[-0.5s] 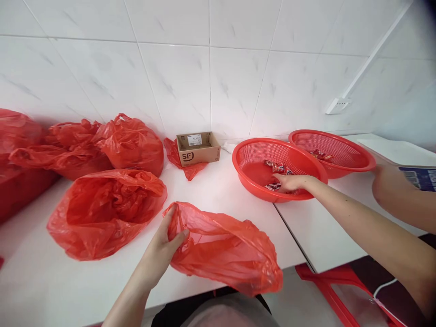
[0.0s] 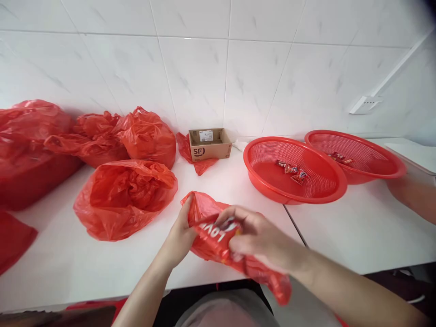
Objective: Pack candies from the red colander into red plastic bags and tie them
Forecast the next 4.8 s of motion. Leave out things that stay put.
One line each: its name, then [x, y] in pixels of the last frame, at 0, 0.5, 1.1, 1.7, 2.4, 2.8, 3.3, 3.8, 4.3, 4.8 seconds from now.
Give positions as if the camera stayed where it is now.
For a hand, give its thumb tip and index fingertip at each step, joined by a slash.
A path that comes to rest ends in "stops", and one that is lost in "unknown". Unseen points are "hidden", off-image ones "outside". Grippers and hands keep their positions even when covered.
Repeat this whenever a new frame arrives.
red plastic bag: [224, 233] [220, 222] [242, 228] [241, 228] [234, 231] [233, 220] [231, 222] [232, 224] [235, 226] [225, 222]
red LOVE candy packet: [219, 233] [240, 222] [244, 223] stops
handful of red wrapped candies: [295, 173] [295, 173] [299, 169] [285, 165] [231, 214] [233, 215] [227, 220] [226, 224] [229, 231] [230, 236]
right hand: [234, 228]/[226, 211] [253, 242]/[235, 205] [291, 170]/[290, 157] [281, 174]/[272, 166] [243, 223]/[221, 200] [250, 210]/[236, 200] [234, 209]/[236, 215] [233, 219]/[235, 222] [241, 228]/[245, 233] [224, 219]/[223, 215]

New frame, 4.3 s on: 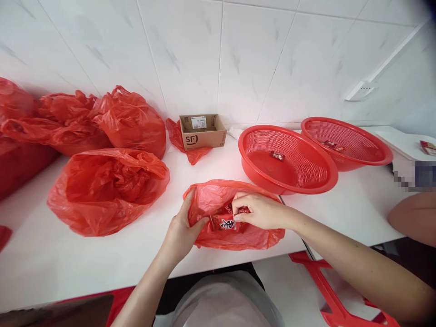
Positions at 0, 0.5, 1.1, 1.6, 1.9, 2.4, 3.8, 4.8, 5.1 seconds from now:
red plastic bag: [230, 216] [220, 212] [225, 213] [221, 212] [225, 214] [220, 214] stops
left hand: [204, 215]/[191, 189] [201, 215]/[187, 192] [198, 211]/[182, 190] [200, 213]/[185, 188] [205, 219]/[191, 192] [199, 217]/[182, 189] [201, 219]/[188, 193] [188, 236]/[181, 209] [187, 231]/[178, 204]
right hand: [237, 218]/[241, 222] [219, 210]/[218, 205] [228, 196]/[219, 190] [217, 210]/[217, 211] [221, 207]/[223, 211] [222, 205]/[223, 209] [220, 218]/[213, 214] [280, 166]/[273, 154] [276, 165]/[274, 156]

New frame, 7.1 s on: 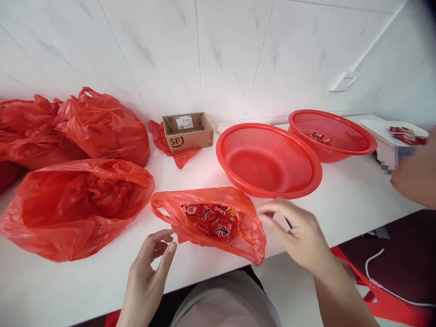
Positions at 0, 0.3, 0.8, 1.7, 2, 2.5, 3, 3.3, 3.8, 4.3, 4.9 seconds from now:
red plastic bag: [211, 223] [214, 222] [205, 204] [195, 256] [167, 247] [178, 282] [166, 251] [170, 238] [182, 249] [191, 230] [192, 228]
left hand: [173, 243]/[171, 233] [192, 227]/[186, 230] [109, 205]/[112, 202] unknown
right hand: [262, 216]/[258, 214] [245, 234]/[239, 225] [303, 165]/[307, 162] [277, 159]/[279, 144] [283, 143]/[285, 130] [163, 190]/[136, 186] [197, 190]/[201, 186] [194, 187]/[178, 180] [185, 204]/[181, 208] [226, 189]/[225, 196] [214, 190]/[210, 192]

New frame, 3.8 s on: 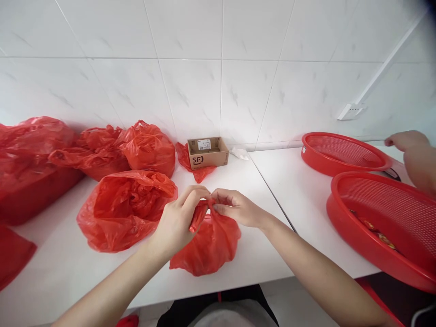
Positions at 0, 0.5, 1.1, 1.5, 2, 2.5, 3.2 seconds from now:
red plastic bag: [206, 241] [209, 235] [209, 235] [212, 233] [215, 235] [217, 224] [215, 226]
left hand: [200, 207]/[208, 201] [181, 243]/[186, 250] [184, 220]/[187, 226] [193, 212]/[196, 219] [205, 214]/[205, 217] [206, 203]/[203, 204] [181, 218]/[183, 232]
right hand: [211, 205]/[207, 209] [240, 202]/[239, 209] [230, 202]/[226, 204] [230, 204]/[226, 204] [222, 202]/[221, 207] [226, 195]/[226, 201] [254, 200]/[258, 211]

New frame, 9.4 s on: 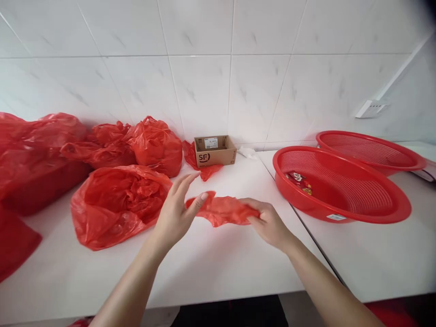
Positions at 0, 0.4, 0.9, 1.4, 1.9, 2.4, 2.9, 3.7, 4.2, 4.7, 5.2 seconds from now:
red plastic colander: [341, 185] [341, 185] [341, 185] [341, 185] [341, 185] [341, 185] [341, 185] [334, 183] [321, 199] stops
red plastic bag: [223, 210] [224, 229] [231, 209] [234, 208] [230, 204] [241, 207] [233, 225] [246, 242] [236, 245] [241, 244] [225, 249]
red and yellow candy packet: [306, 188] [306, 188] [306, 188] [306, 188] [306, 188] [306, 188] [306, 188] [306, 188] [306, 188] [289, 198] [243, 228]
left hand: [205, 194]/[200, 173] [212, 214]/[213, 217] [200, 215]/[194, 194] [215, 218]/[219, 207] [201, 192]/[196, 174] [221, 207]/[213, 183] [217, 208]/[196, 177] [210, 223]/[212, 226] [204, 231]/[199, 240] [206, 235]/[205, 234] [198, 238]/[203, 240]
right hand: [245, 212]/[231, 205] [259, 236]/[236, 235] [271, 231]/[256, 223] [244, 234]/[231, 231] [248, 252]/[242, 258] [239, 226]/[231, 221] [237, 279]/[222, 276] [301, 198]/[303, 184] [294, 188]/[288, 181] [295, 206]/[289, 194] [247, 241]/[234, 220]

